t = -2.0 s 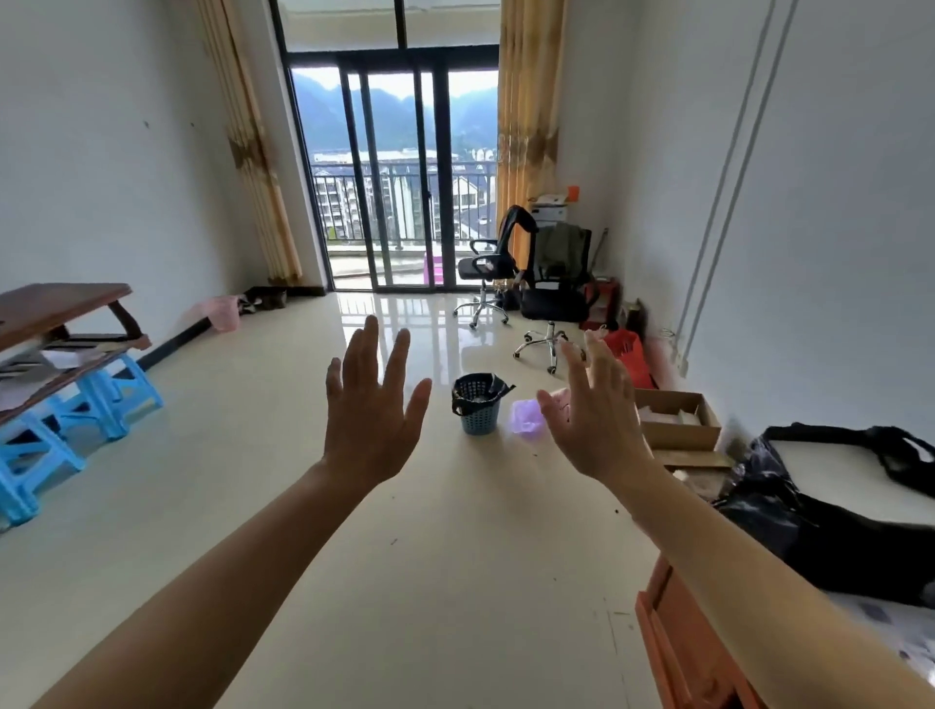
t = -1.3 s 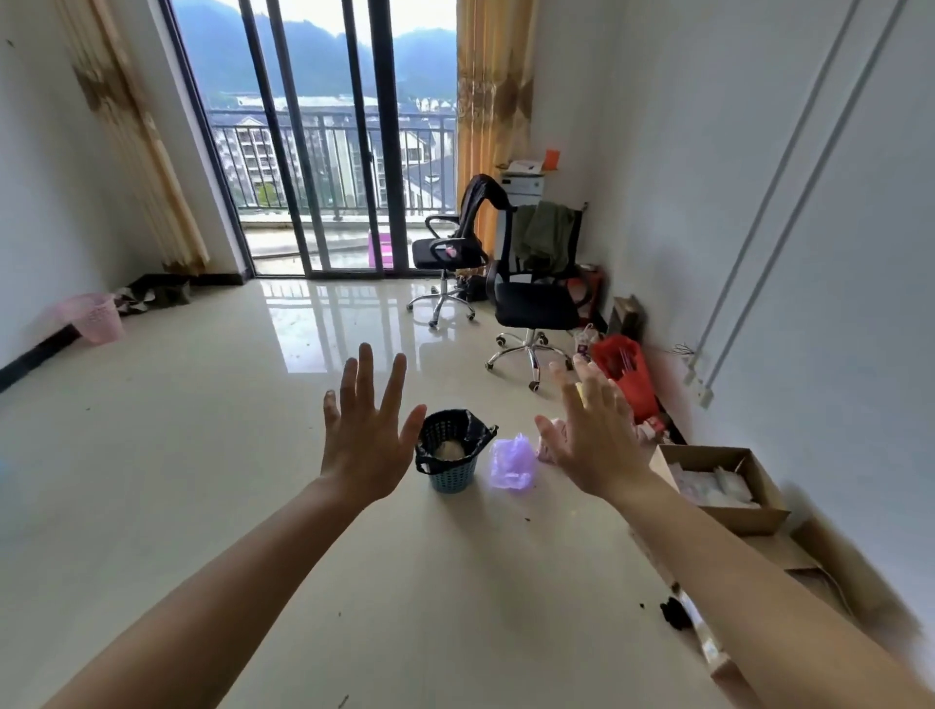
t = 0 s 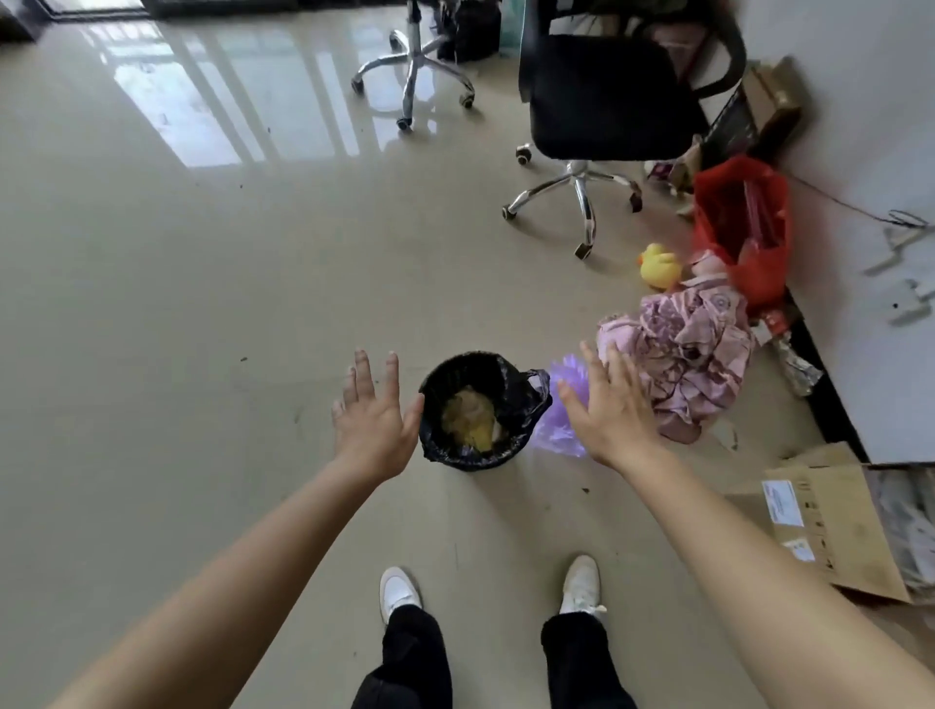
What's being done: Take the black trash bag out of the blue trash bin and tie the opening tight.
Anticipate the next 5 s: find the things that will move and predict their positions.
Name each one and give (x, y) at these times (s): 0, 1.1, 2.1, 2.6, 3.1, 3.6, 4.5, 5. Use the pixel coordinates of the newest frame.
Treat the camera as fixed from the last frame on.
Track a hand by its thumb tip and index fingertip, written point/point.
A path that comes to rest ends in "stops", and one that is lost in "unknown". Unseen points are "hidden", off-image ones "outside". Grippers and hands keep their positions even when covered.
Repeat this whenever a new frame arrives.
black trash bag: (478, 411) (475, 401) (483, 388) (482, 401) (470, 393) (474, 387) (450, 356) (364, 408)
left hand: (416, 392)/(387, 352) (410, 411)/(440, 408) (459, 382)/(456, 363) (482, 385)/(481, 363) (426, 361)/(398, 343) (453, 392)/(411, 342) (377, 307)/(383, 313) (270, 366)/(293, 368)
right hand: (563, 379)/(589, 341) (526, 379)/(512, 376) (523, 393)/(526, 392) (510, 398)/(512, 403) (519, 370)/(523, 362) (491, 392)/(512, 358) (495, 282)/(486, 278) (375, 339)/(372, 356)

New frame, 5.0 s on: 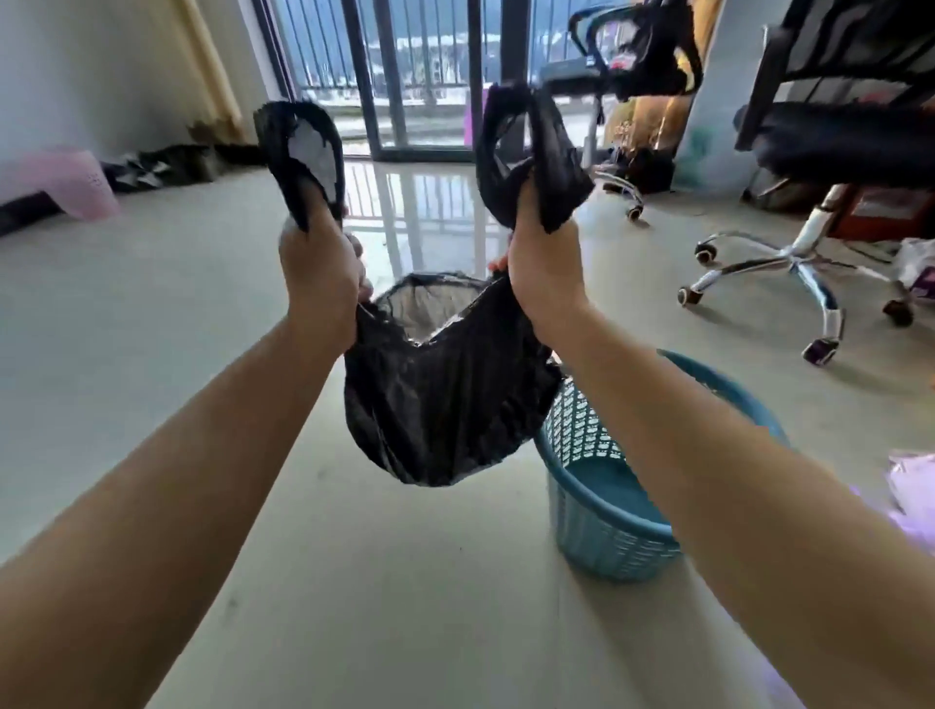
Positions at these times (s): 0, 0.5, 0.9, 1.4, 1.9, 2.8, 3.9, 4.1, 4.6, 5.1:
black trash bag: (446, 377) (432, 523) (428, 516) (441, 497) (427, 532) (431, 537) (432, 531) (434, 532) (433, 546) (430, 553)
left hand: (302, 174)/(345, 225) (409, 416)/(402, 417) (360, 405)/(345, 410) (309, 390)/(343, 398) (423, 449)/(412, 456) (428, 420)/(418, 455) (384, 416)/(402, 421) (378, 415)/(381, 434) (355, 434)/(368, 455) (321, 458)/(358, 465)
right hand: (526, 181)/(506, 226) (454, 424)/(458, 457) (454, 465)/(465, 490) (480, 428)/(467, 438) (446, 452)/(436, 441) (432, 380)/(430, 376) (451, 463)/(454, 478) (443, 481)/(432, 490) (516, 429)/(501, 448) (511, 480)/(520, 515)

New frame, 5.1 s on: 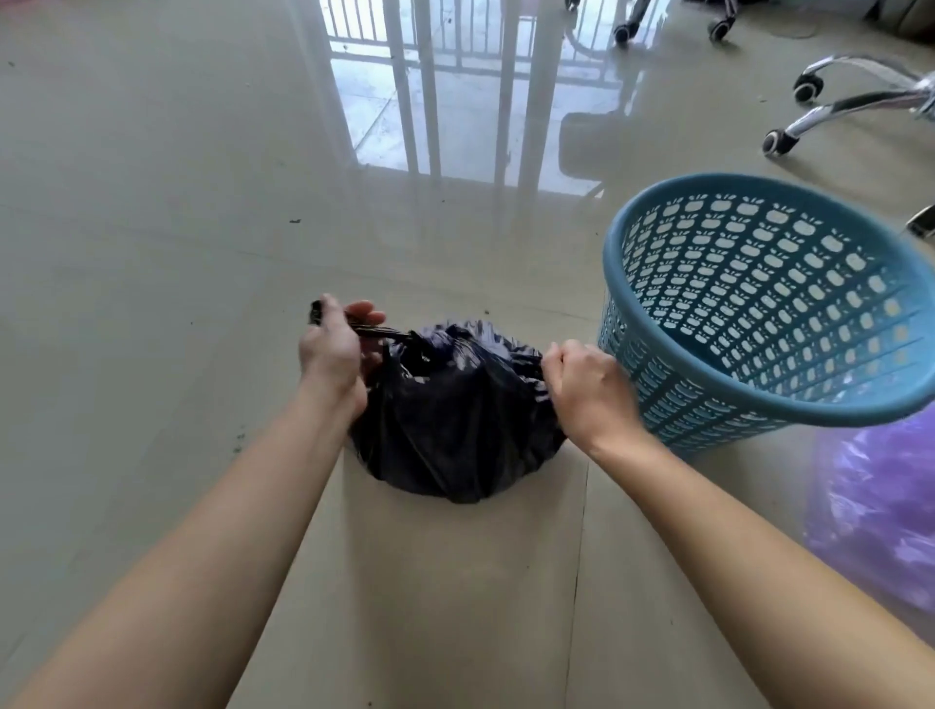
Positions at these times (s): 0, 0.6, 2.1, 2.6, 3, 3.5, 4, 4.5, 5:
black trash bag: (456, 414) (461, 408) (460, 382) (461, 394) (464, 406) (461, 401) (474, 414) (467, 427) (470, 425)
left hand: (322, 298)/(368, 309) (413, 355)/(404, 357) (396, 290)/(404, 316) (434, 321)/(432, 336) (442, 355)/(433, 371) (349, 364)/(361, 362) (451, 318)/(441, 317) (400, 289)/(425, 320) (457, 340)/(461, 351)
right hand: (558, 338)/(564, 379) (512, 360)/(531, 362) (507, 315)/(506, 330) (511, 345)/(518, 355) (508, 346)/(513, 358) (539, 329)/(541, 349) (474, 341)/(478, 350) (471, 377)/(478, 399) (461, 362)/(471, 379)

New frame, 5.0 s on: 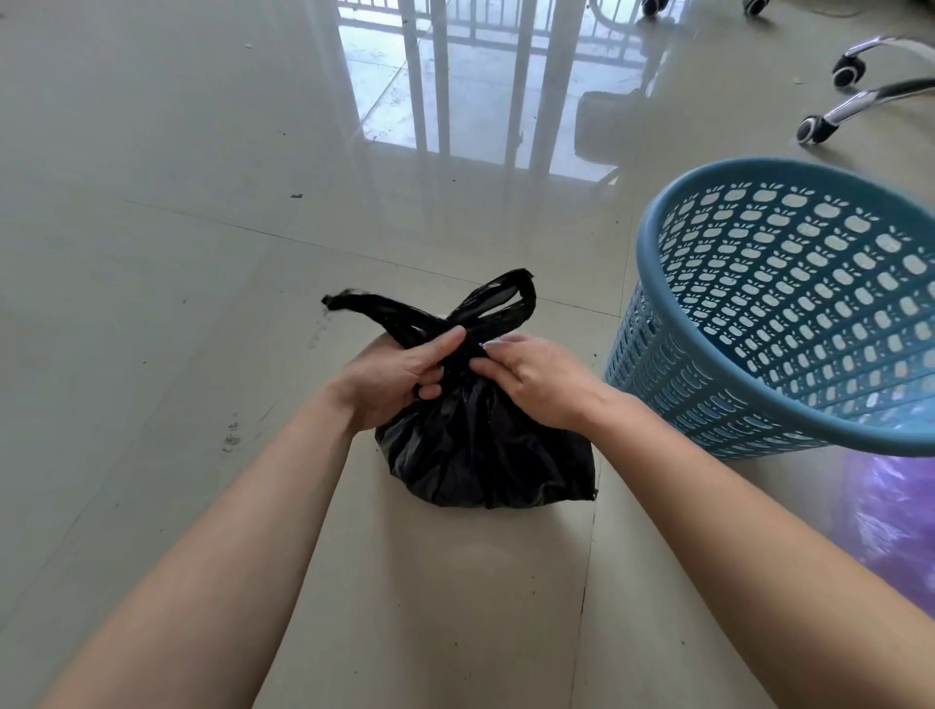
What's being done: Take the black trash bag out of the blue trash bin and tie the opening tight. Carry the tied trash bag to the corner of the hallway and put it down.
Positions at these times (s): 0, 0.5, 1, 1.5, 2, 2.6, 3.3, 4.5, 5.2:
black trash bag: (479, 431) (490, 424) (465, 394) (468, 378) (472, 401) (473, 405) (469, 414) (468, 325) hidden
left hand: (469, 338)/(473, 351) (457, 309)/(489, 325) (446, 316)/(416, 324) (437, 353)/(400, 323) (430, 321)/(419, 329) (451, 329)/(459, 304) (464, 344)/(443, 337) (384, 260)/(385, 267) unknown
right hand: (471, 361)/(482, 380) (538, 246)/(523, 272) (561, 257)/(551, 290) (510, 294)/(509, 275) (498, 358)/(486, 345) (468, 342)/(479, 337) (483, 331)/(476, 329) (543, 286)/(586, 255) unknown

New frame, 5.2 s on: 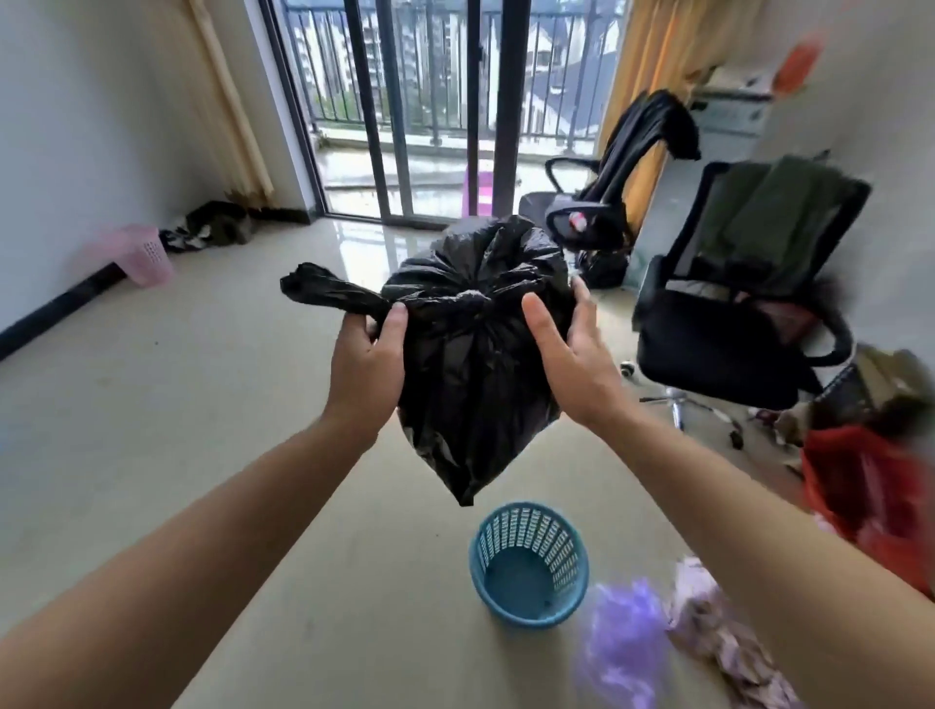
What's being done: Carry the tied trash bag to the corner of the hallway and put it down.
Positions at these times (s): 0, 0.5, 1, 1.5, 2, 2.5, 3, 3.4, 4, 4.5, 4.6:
black trash bag: (472, 351) outside hidden hidden hidden hidden hidden hidden hidden hidden hidden
left hand: (398, 302)/(404, 316) outside unknown

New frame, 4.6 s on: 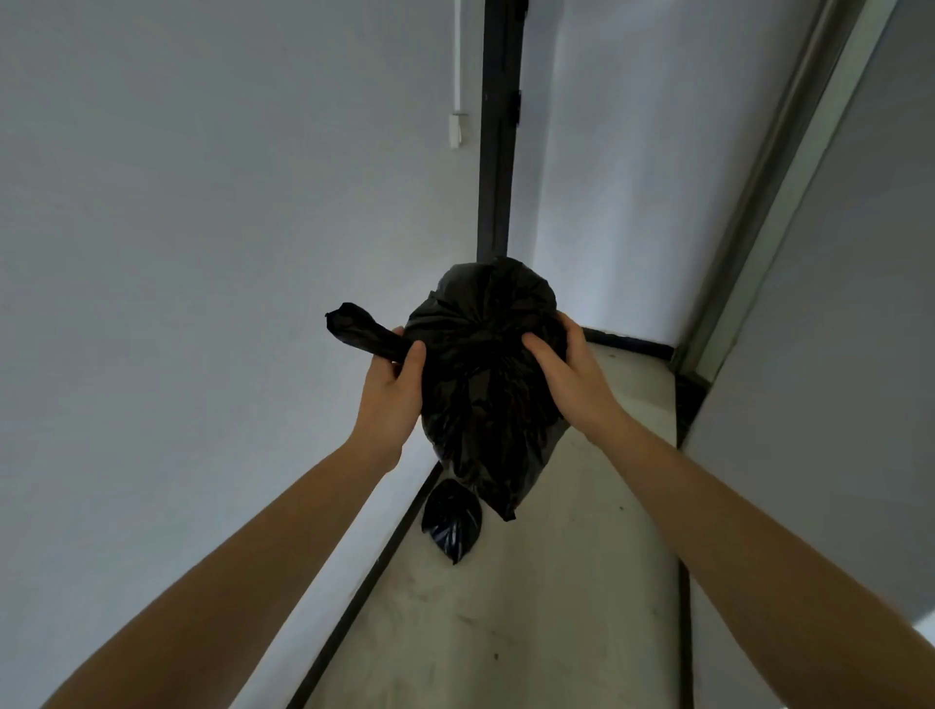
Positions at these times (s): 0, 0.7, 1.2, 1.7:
black trash bag: (486, 380) (443, 390) (427, 525) (427, 569)
left hand: (420, 343)/(434, 341) (408, 386)/(409, 382) (401, 527)/(400, 529) (405, 570)/(403, 579)
right hand: (524, 331)/(544, 308) (457, 376)/(469, 369) (437, 512)/(446, 511) (439, 568)/(448, 563)

